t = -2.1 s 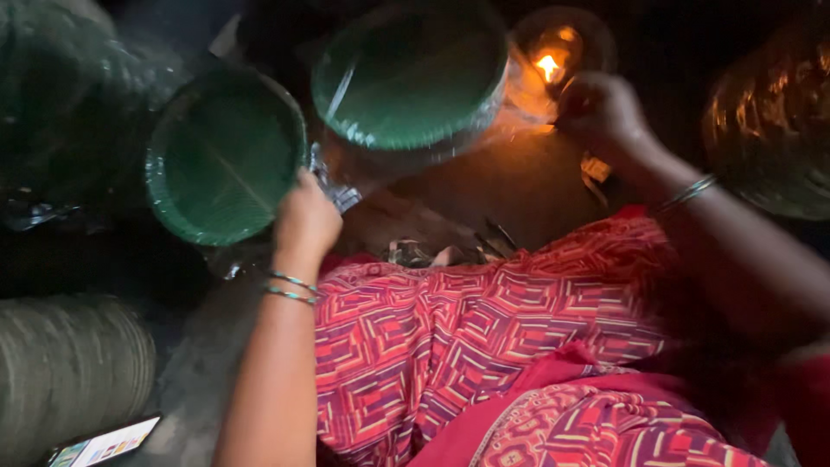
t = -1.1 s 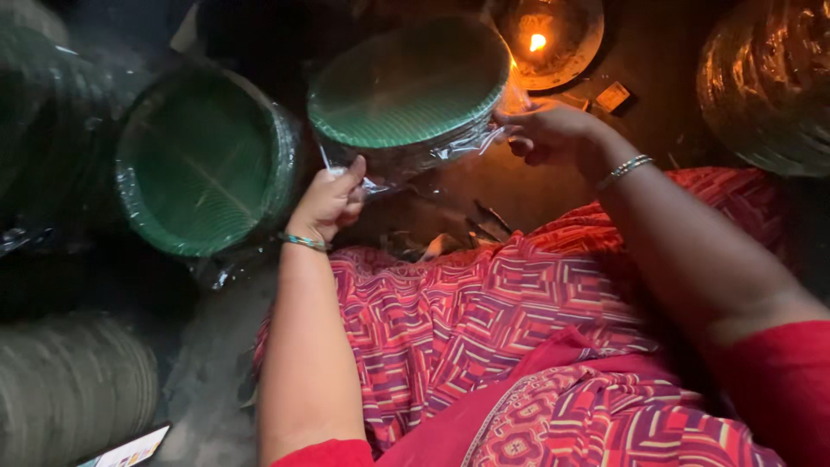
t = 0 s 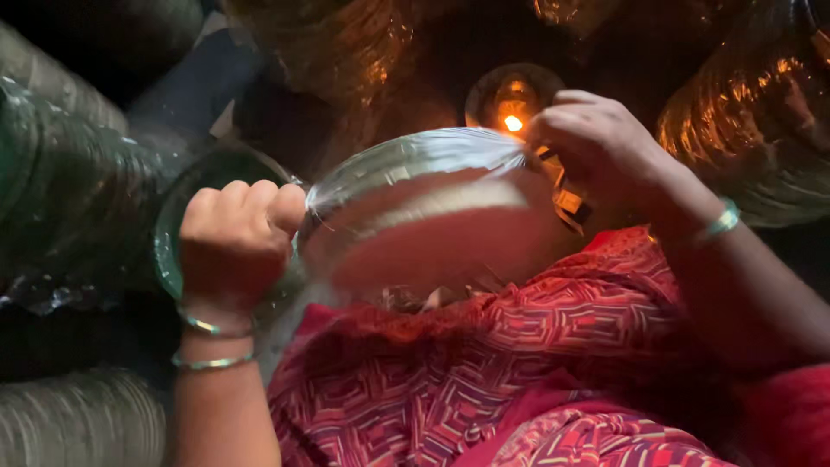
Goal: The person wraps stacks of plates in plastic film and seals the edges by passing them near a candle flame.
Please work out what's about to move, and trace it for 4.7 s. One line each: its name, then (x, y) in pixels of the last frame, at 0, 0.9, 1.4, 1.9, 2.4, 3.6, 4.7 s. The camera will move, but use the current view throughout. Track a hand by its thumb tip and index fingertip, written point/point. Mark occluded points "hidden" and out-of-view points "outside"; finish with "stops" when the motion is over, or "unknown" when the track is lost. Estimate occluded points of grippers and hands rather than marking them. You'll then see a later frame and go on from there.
plastic-wrapped stack of green plates: (425, 214) (461, 225) (456, 233) (466, 221) (442, 221) (418, 185) (449, 222)
left hand: (281, 203)/(272, 226) (371, 163)/(369, 168) (360, 158)/(365, 160) (412, 155)/(411, 158) (289, 165)/(307, 169) (410, 238)/(345, 194) (318, 253)/(309, 258)
right hand: (559, 157)/(545, 149) (517, 136)/(508, 131) (518, 144)/(526, 133) (449, 171)/(441, 159) (447, 143)/(443, 140) (505, 139)/(493, 116) (593, 167)/(584, 198)

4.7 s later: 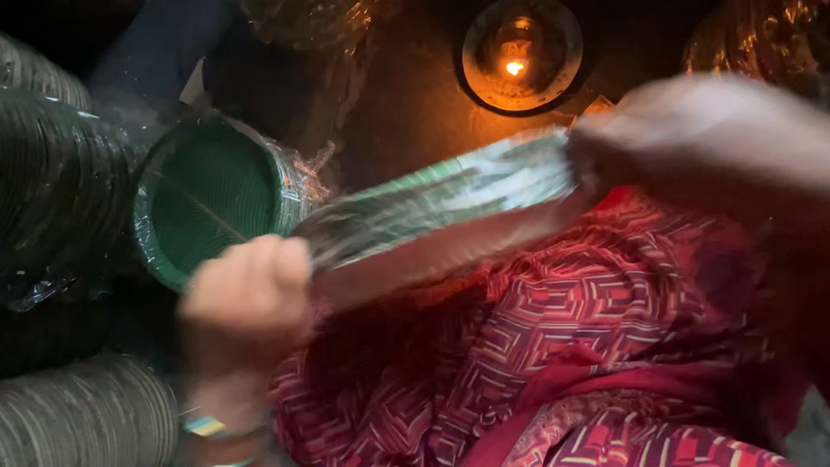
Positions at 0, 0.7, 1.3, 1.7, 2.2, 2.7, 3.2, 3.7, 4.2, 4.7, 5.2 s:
plastic-wrapped stack of green plates: (438, 214) (438, 211) (490, 210) (462, 225) (491, 231) (483, 203) (458, 179) outside outside hidden hidden
left hand: (302, 254)/(294, 260) (323, 171)/(328, 176) (386, 178)/(387, 181) (355, 154)/(362, 158) (386, 143)/(388, 141) (420, 225)/(406, 213) (399, 192)/(345, 141) (708, 39)/outside outside (327, 196)/(268, 149) (164, 338)/(134, 326)
right hand: (593, 146)/(584, 180) (507, 113)/(502, 113) (538, 102)/(551, 97) (503, 167)/(489, 155) (482, 155)/(483, 154) (533, 104)/(529, 108) (544, 120)/(521, 107) outside outside (462, 164)/(429, 114) (289, 196)/(264, 153)

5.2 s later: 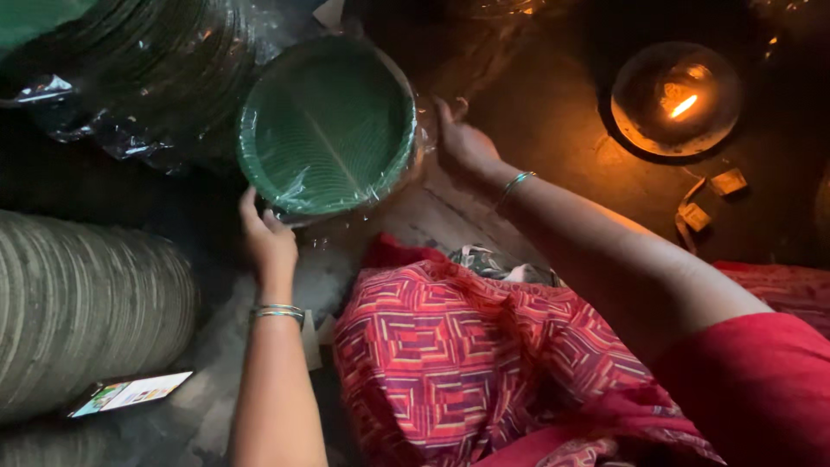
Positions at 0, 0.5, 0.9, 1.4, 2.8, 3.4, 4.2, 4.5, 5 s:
plastic-wrapped stack of green plates: (328, 127) (388, 132) (375, 107) (533, 49) (562, 123) (552, 128) (571, 118) (566, 135) (558, 152)
left hand: (272, 211)/(254, 187) (218, 127)/(224, 108) (197, 109)/(204, 91) (365, 32)/(377, 24) (477, 220)/(453, 176) (431, 237)/(410, 193) (482, 184)/(462, 200) (471, 212)/(453, 223) (489, 193)/(431, 163)
right hand: (440, 146)/(441, 95) (516, 72)/(503, 53) (540, 58)/(528, 10) (711, 7)/outside (678, 229)/(706, 200) (664, 258)/(660, 253) (646, 201)/(629, 217) (639, 225)/(633, 238) (625, 214)/(672, 183)

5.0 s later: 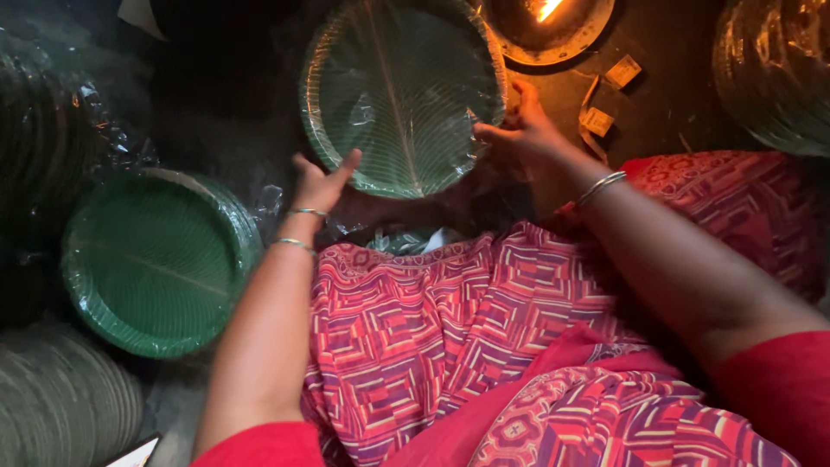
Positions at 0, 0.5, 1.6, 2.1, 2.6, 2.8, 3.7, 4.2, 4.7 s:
plastic-wrapped stack of green plates: (403, 95) (398, 84) outside (396, 52) (470, 179) (472, 179) (488, 177) (473, 164) (470, 174)
left hand: (359, 160)/(297, 154) (344, 172)/(342, 192) (278, 110)/(269, 139) (291, 91)/(294, 90) (375, 106)/(377, 105) (379, 102)/(378, 113) (435, 65)/(433, 72) (315, 113)/(332, 156) (410, 184)/(383, 174)
right hand: (480, 129)/(511, 83) (492, 130)/(486, 140) (563, 79)/(546, 67) (531, 71)/(509, 55) (534, 76)/(526, 72) (531, 75)/(542, 71) (468, 93)/(457, 79) (529, 43)/(521, 44) (545, 79)/(539, 82)

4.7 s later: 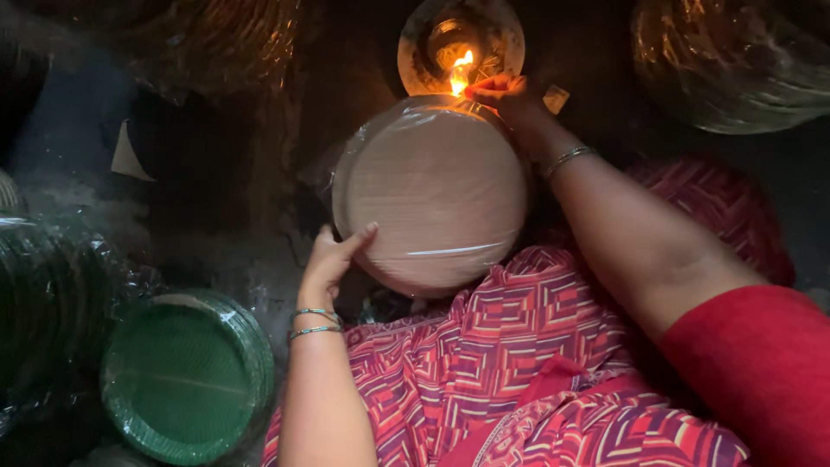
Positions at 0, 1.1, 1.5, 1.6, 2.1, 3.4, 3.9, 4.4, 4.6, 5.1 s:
plastic-wrapped stack of green plates: (431, 197) (350, 167) (354, 156) (356, 149) (437, 182) (417, 204) (439, 237) (457, 191) (457, 197) (410, 192)
left hand: (372, 227)/(353, 220) (327, 242)/(284, 223) (343, 253)/(343, 251) (334, 243)/(331, 240) (188, 194)/(180, 195) (292, 172)/(300, 181) (354, 143)/(356, 148) (383, 220)/(387, 212) (394, 217)/(382, 215) (361, 217)/(302, 163)
right hand: (471, 90)/(469, 93) (431, 176)/(429, 142) (448, 174)/(445, 173) (455, 167)/(456, 164) (465, 45)/(433, 28) (464, 98)/(458, 77) (386, 168)/(382, 163) (486, 79)/(483, 82) (486, 81)/(502, 81) (483, 142)/(456, 113)

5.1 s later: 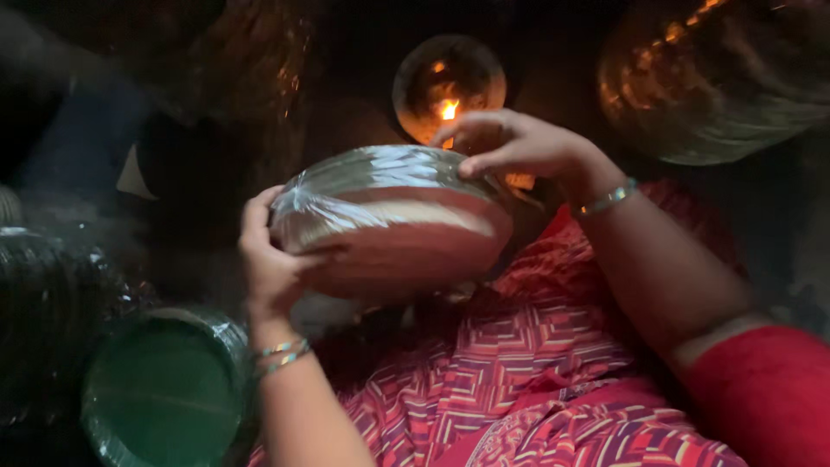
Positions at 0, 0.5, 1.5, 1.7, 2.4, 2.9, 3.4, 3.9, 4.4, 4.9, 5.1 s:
plastic-wrapped stack of green plates: (393, 221) outside hidden hidden hidden hidden hidden hidden hidden hidden hidden
plastic-wrapped stack of green plates: (166, 393) (166, 393) (166, 393) (166, 393) (166, 393) (166, 393) (10, 410) (176, 188) (292, 141) (286, 132) (285, 116)
left hand: (344, 245)/(287, 192) (474, 80)/outside (520, 36)/outside (274, 221)/(175, 188) outside (159, 465)/outside outside (50, 247)/(97, 279) (262, 236)/(231, 256) (270, 196)/(286, 215) (273, 201)/(285, 223)
right hand: (462, 174)/(436, 148) (766, 76)/outside (489, 19)/outside (318, 193)/(282, 162) (236, 325)/(191, 288) (225, 273)/(218, 273) (193, 212)/(184, 206) (317, 35)/(324, 40) (401, 119)/(415, 88) (366, 157)/(386, 166) (386, 132)/(387, 150)

